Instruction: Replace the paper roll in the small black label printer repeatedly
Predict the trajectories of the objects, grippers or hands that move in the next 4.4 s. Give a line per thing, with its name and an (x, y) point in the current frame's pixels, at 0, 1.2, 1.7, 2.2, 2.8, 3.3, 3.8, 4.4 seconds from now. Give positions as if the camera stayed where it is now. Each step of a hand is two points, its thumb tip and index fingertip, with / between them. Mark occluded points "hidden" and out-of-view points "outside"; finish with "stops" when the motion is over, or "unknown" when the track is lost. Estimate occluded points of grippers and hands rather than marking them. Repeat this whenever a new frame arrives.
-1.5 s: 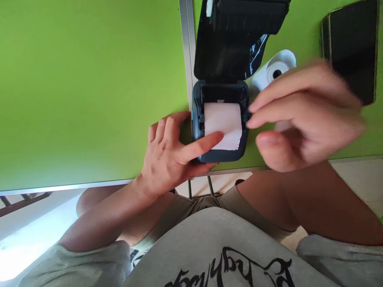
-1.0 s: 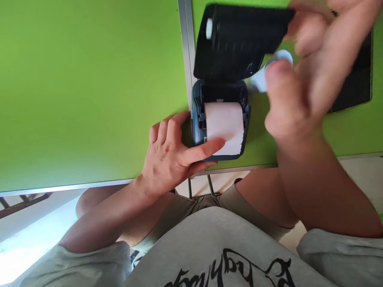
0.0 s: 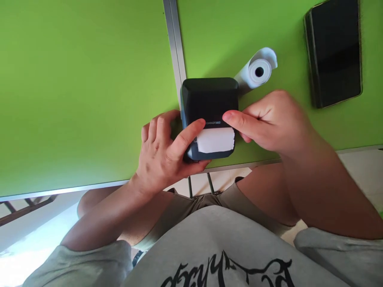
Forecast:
thin white paper roll with wide core: hidden hidden hidden (206, 114) (207, 115) (214, 111) (327, 33) (316, 45)
left hand: (207, 158)/(200, 119) (207, 161)/(186, 106) (208, 160)/(183, 108) (210, 164)/(182, 108) (210, 168)/(181, 109) (210, 167)/(183, 107) (209, 162)/(195, 112) (206, 161)/(198, 126)
right hand: (213, 119)/(247, 143) (217, 116)/(250, 138) (218, 132)/(248, 138) (258, 83)/(235, 93) (212, 101)/(214, 110) (220, 114)/(206, 97) (349, 15)/(347, 13) (291, 50)/(303, 61)

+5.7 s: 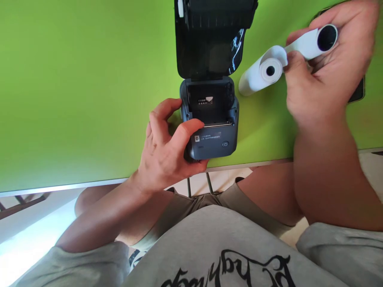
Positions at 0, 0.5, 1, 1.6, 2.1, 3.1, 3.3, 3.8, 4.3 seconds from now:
thin white paper roll with wide core: (311, 44) (309, 48) (308, 52) stops
white paper roll with narrow core: (262, 74) (262, 74) (262, 74) (263, 73) (261, 74) (257, 82) (251, 85) (250, 80) (246, 84)
left hand: (199, 150)/(203, 125) (198, 151)/(202, 125) (209, 156)/(202, 116) (208, 157)/(204, 117) (208, 155)/(205, 119) (210, 158)/(204, 117) (210, 158)/(205, 117) (210, 157)/(206, 116) (213, 161)/(204, 116)
right hand: (289, 59)/(302, 31) (287, 69)/(301, 22) (263, 85)/(268, 66) (259, 84)/(270, 67) (252, 86)/(265, 83) (238, 96)/(245, 60) (243, 103)/(233, 70) (239, 99)/(236, 68) (238, 101)/(236, 59)

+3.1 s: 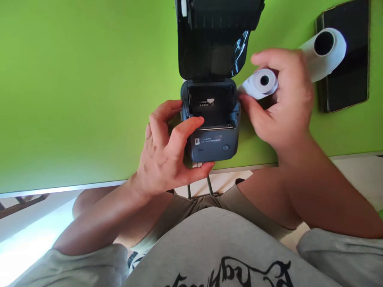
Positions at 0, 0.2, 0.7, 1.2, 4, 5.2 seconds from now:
white paper roll with narrow core: (259, 84) (253, 86) (252, 82) (248, 86) hidden hidden
left hand: (210, 160)/(205, 119) (211, 160)/(206, 119) (210, 159)/(207, 118) (213, 163)/(205, 118) (208, 158)/(209, 139) (212, 162)/(205, 118)
right hand: (240, 98)/(247, 62) (244, 105)/(235, 71) (241, 101)/(238, 69) (240, 104)/(238, 61) (259, 107)/(242, 48) (218, 125)/(210, 84)

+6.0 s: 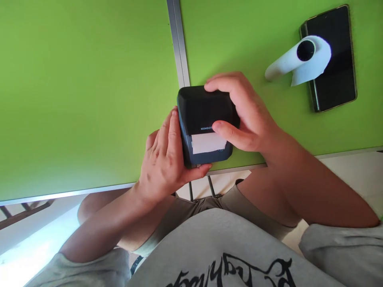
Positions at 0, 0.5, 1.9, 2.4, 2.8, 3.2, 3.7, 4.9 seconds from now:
white paper roll with narrow core: hidden hidden hidden (208, 119) (208, 119) (207, 116) (221, 101) (250, 82)
left hand: (215, 170)/(180, 107) (212, 168)/(181, 108) (211, 164)/(183, 113) (215, 169)/(181, 113) (215, 167)/(181, 113) (215, 167)/(183, 113) (215, 171)/(186, 108) (216, 171)/(194, 113)
right hand: (211, 128)/(201, 93) (218, 112)/(206, 91) (216, 136)/(208, 78) (231, 98)/(239, 75) (225, 85)/(244, 98) (212, 112)/(208, 102) (224, 117)/(211, 89) (232, 91)/(244, 74)

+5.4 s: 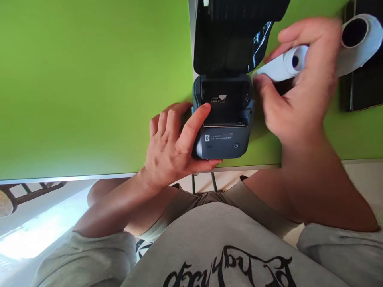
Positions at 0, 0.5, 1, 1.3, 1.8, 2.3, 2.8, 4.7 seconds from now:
white paper roll with narrow core: (284, 65) (278, 63) (274, 68) (280, 63) (273, 64) (277, 70) (275, 69) (277, 75)
left hand: (225, 169)/(208, 104) (226, 166)/(208, 104) (225, 165)/(208, 104) (225, 166)/(208, 103) (224, 166)/(208, 103) (225, 166)/(210, 102) (225, 166)/(209, 103) (234, 179)/(211, 99)
right hand: (261, 84)/(270, 46) (267, 93)/(270, 31) (264, 94)/(268, 18) (267, 94)/(285, 10) (263, 91)/(284, 11) (265, 102)/(272, 36) (262, 90)/(258, 63) (269, 90)/(267, 49)

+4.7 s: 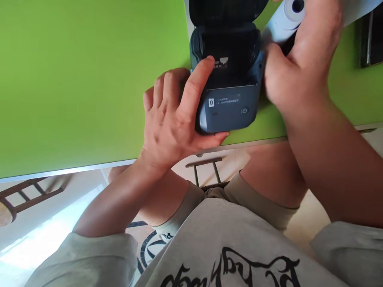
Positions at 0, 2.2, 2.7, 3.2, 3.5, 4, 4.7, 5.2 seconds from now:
small black label printer: (226, 77) (229, 65) (230, 63) (227, 49) (233, 51) (233, 51) (233, 51) (235, 55)
thin white paper roll with wide core: (356, 8) hidden hidden hidden (243, 74) (228, 67) (232, 78) (244, 49)
white paper roll with narrow core: (284, 19) outside stops
left hand: (242, 147)/(208, 62) (217, 69)/(201, 10) (218, 74)/(205, 12) (225, 93)/(206, 18) (228, 96)/outside (222, 74)/(220, 10) (227, 85)/(228, 27) (223, 79)/(221, 27)

